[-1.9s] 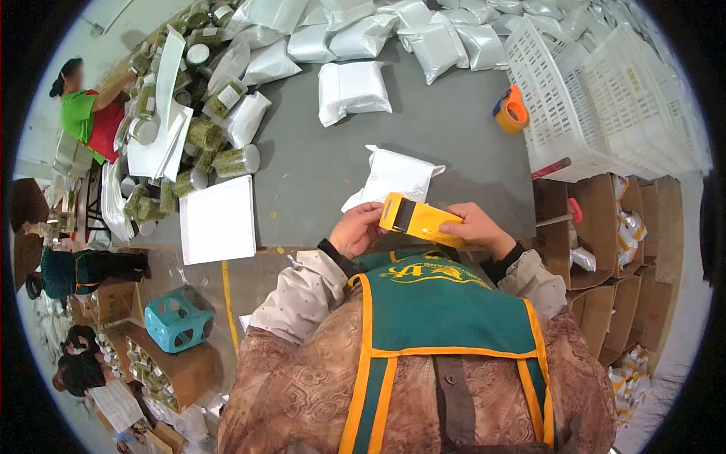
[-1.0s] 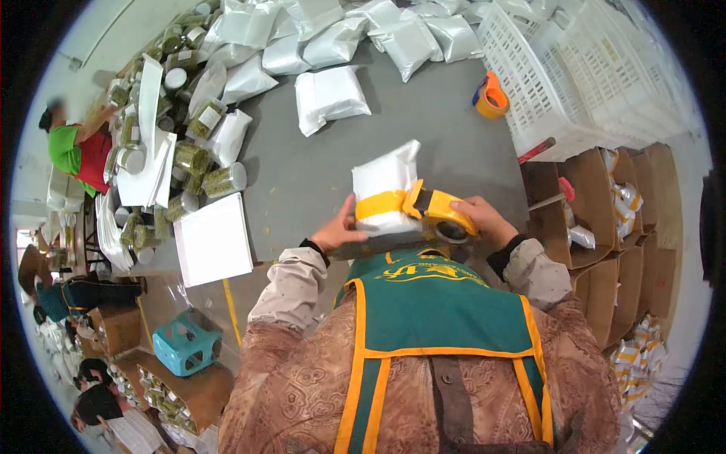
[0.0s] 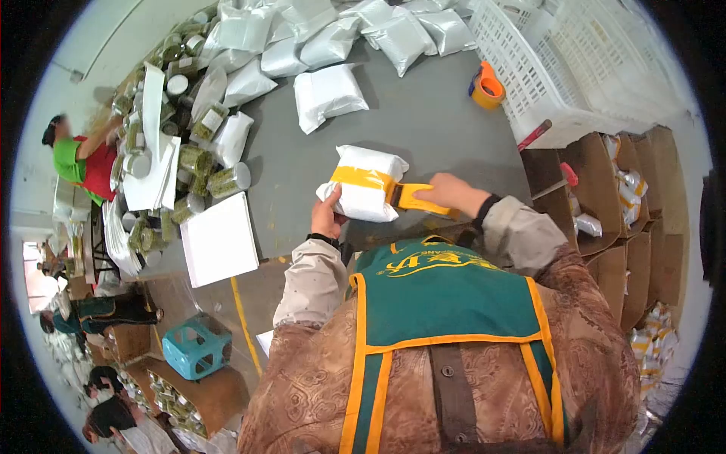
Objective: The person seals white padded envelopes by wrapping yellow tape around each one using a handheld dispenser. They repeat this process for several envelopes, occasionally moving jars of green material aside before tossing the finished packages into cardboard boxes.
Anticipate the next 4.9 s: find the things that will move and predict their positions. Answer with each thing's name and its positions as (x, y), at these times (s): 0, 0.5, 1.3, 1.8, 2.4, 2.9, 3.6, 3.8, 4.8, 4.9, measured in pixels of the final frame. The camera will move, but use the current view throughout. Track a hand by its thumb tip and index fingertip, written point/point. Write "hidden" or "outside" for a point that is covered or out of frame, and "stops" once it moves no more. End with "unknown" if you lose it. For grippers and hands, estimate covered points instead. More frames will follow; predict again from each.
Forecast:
yellow handheld tape dispenser: (423, 199) (438, 191) (546, 270) (522, 229) (469, 186) (440, 164) (461, 181) (457, 188) (451, 172) (462, 186)
white padded envelope: (365, 184) (363, 172) (644, 228) hidden hidden hidden hidden hidden hidden hidden
white padded envelope: (329, 96) (329, 96) (329, 96) (329, 96) (328, 94) (372, 158) (385, 165) (392, 169) (350, 170) (359, 170)
left hand: (336, 188)/(339, 186) (325, 190)/(342, 184) (586, 195)/(583, 182) (412, 160)/(406, 163) (311, 123)/(294, 122) (396, 196)/(394, 204) (331, 174)/(333, 175) (353, 177)/(347, 179) (332, 176)/(324, 172) (332, 173)/(329, 171)
right hand: (418, 196)/(436, 195) (451, 186)/(448, 201) (555, 281)/(541, 277) (533, 231)/(526, 238) (485, 187)/(478, 197) (459, 164)/(456, 173) (469, 181)/(475, 185) (463, 186)/(475, 188) (456, 164)/(458, 174) (465, 177)/(472, 185)

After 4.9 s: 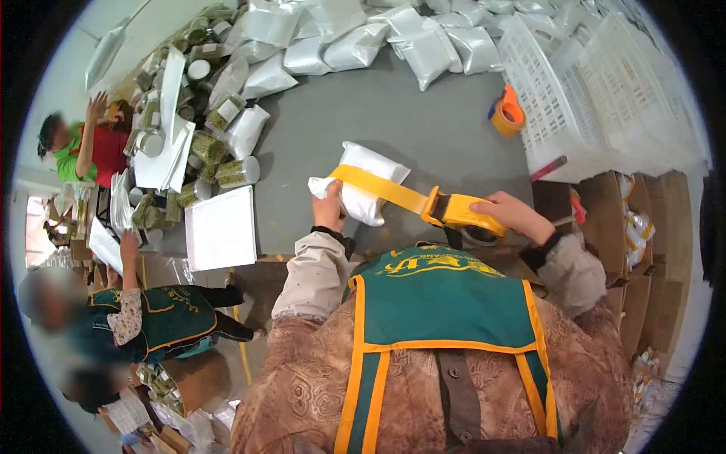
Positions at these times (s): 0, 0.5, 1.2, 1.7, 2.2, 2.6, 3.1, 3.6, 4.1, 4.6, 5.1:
yellow handheld tape dispenser: (465, 213) (422, 215) (485, 226) (486, 239) (483, 237) (486, 221) (430, 205) (469, 158) (460, 189) (407, 165) (467, 223)
white padded envelope: (365, 183) (380, 182) (462, 194) hidden hidden hidden hidden hidden hidden hidden hidden
white padded envelope: hidden (326, 115) (326, 115) (326, 115) (337, 122) (398, 171) (396, 158) (397, 164) (402, 177) (404, 169) (416, 180)
left hand: (339, 181)/(336, 179) (348, 182)/(354, 181) (415, 172)/(435, 176) (403, 164)/(396, 162) (347, 155)/(349, 160) (345, 173)/(348, 173) (391, 198)/(400, 203) (366, 186)/(363, 191) (360, 176)/(379, 183) (388, 182)/(371, 165) (384, 186)/(374, 184)
right hand: (469, 205)/(476, 214) (415, 213)/(430, 214) (491, 223)/(491, 237) (492, 241)/(494, 250) (490, 236)/(494, 247) (497, 230)/(496, 237) (449, 210)/(455, 204) (474, 158)/(483, 149) (465, 183)/(474, 185) (413, 155)/(418, 170) (466, 217)/(479, 221)

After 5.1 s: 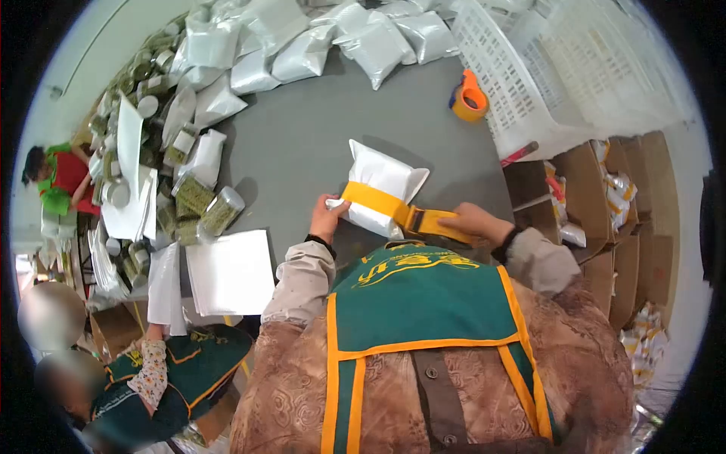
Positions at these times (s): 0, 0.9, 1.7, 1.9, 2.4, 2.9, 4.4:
yellow handheld tape dispenser: (439, 225) (415, 218) (426, 229) (424, 229) (405, 218) (403, 219) (391, 216)
white padded envelope: (379, 190) (362, 187) hidden hidden hidden hidden hidden
white padded envelope: (205, 158) (205, 158) (205, 158) (205, 158) (205, 158) (202, 154) (340, 187)
left hand: (346, 202)/(337, 201) (328, 218)/(336, 210) (343, 197)/(339, 193) (262, 211)/(248, 211) (214, 185)/(203, 181) (217, 155)/(218, 158) (317, 203)/(323, 203)
right hand: (436, 221)/(451, 220) (421, 225)/(426, 216) (432, 233)/(444, 236) (430, 230)/(445, 233) (411, 220)/(430, 222) (405, 219)/(426, 223) (410, 219)/(421, 219)

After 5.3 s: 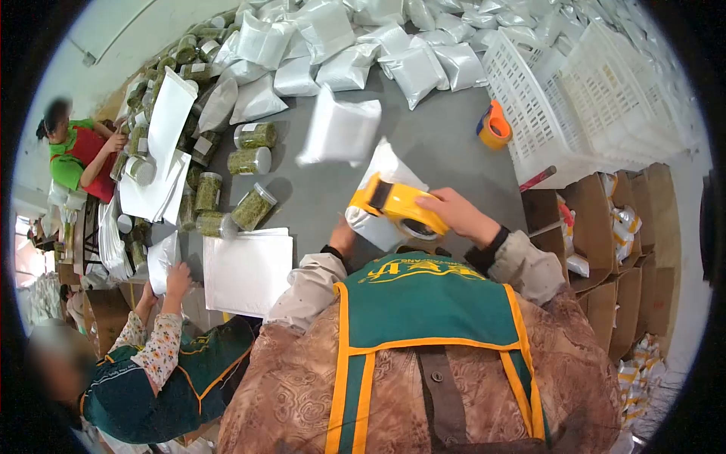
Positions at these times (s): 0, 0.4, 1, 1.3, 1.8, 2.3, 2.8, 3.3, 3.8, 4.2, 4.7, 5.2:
yellow handheld tape dispenser: (399, 204) (394, 208) (444, 245) (445, 246) (450, 244) (485, 258) (451, 233) (518, 294) (500, 282) (458, 234) (449, 215) (476, 242)
white padded envelope: (386, 195) (393, 204) (405, 211) (406, 212) (408, 213) (400, 210) (420, 219) (604, 236) hidden hidden hidden hidden
white padded envelope: (339, 129) (339, 129) (339, 129) (339, 129) (339, 129) (339, 129) (339, 129) (339, 129) (389, 154) (412, 216) (408, 224) (414, 224)
left hand: (364, 213)/(368, 203) (366, 215)/(356, 203) (374, 224)/(376, 210) (376, 225)/(380, 213) (378, 226)/(380, 214) (366, 221)/(368, 215) (385, 230)/(391, 228) (532, 230)/(537, 208) (377, 197)/(384, 158) (382, 230)/(402, 214) (396, 182)/(400, 186) (394, 190)/(389, 194)
right hand: (421, 202)/(418, 210) (405, 206)/(413, 210) (444, 242)/(458, 239) (438, 240)/(451, 237) (444, 241)/(455, 232) (482, 254)/(497, 251) (475, 233)/(461, 238) (530, 303)/(521, 293) (517, 287)/(504, 285) (475, 241)/(466, 246) (467, 225)/(469, 231) (479, 237)/(490, 245)

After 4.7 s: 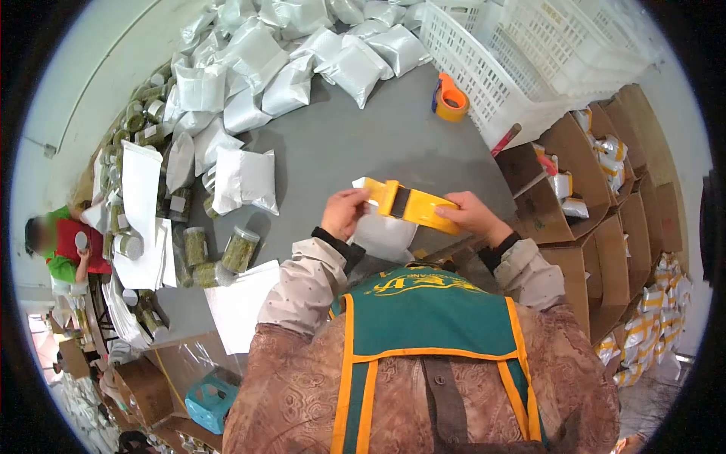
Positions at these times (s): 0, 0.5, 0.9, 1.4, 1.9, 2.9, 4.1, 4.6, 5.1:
yellow handheld tape dispenser: (420, 208) (459, 222) (460, 223) (378, 205) (454, 213) (447, 231) (457, 222) (471, 216) (411, 215)
white padded envelope: (383, 227) (395, 220) (401, 225) (356, 232) (365, 225) (629, 168) hidden hidden hidden
white padded envelope: (244, 180) (244, 180) (244, 180) (244, 180) (244, 180) (244, 180) (270, 169) (384, 224) (385, 227)
left hand: (360, 190)/(365, 192) (365, 193)/(362, 199) (376, 201)/(378, 206) (338, 215)/(328, 198) (351, 222)/(349, 218) (444, 189)/(450, 184) (299, 192)/(294, 187) (344, 248)/(341, 245) (368, 197)/(372, 196)
right hand: (440, 213)/(445, 216) (460, 216)/(475, 220) (459, 218)/(475, 222) (382, 194)/(398, 203) (452, 210)/(470, 208) (453, 227)/(459, 235) (464, 221)/(469, 230) (486, 224)/(481, 230) (432, 218)/(436, 222)

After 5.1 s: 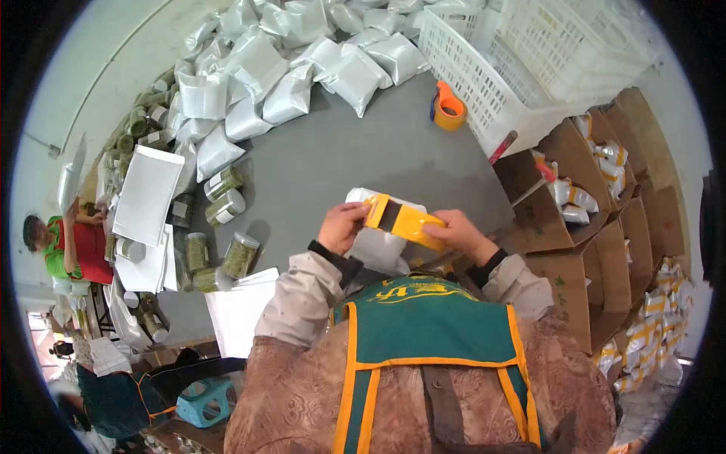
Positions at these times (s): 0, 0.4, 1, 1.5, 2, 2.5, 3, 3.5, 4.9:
yellow handheld tape dispenser: (406, 222) (446, 237) (395, 249) (391, 192) (418, 185) (493, 208) (376, 242) (338, 252) (370, 231)
white padded envelope: (381, 235) (387, 229) (343, 255) (381, 267) (360, 275) (423, 157) stops
white padded envelope: hidden (310, 152) (310, 152) (310, 152) (310, 152) (335, 143) (319, 217) (297, 222) (318, 219)
left hand: (365, 205)/(368, 204) (363, 203)/(355, 202) (324, 218)/(351, 219) (399, 242)/(414, 243) (337, 254)/(362, 234) (340, 176)/(313, 164) (299, 253)/(289, 234) (302, 252)/(312, 246) (317, 262)/(285, 232)
right hand: (426, 226)/(432, 230) (445, 231)/(458, 235) (420, 256)/(427, 236) (414, 201)/(421, 187) (430, 185)/(437, 196) (504, 206)/(495, 219) (391, 243)/(401, 247) (353, 252)/(370, 250) (371, 224)/(388, 230)

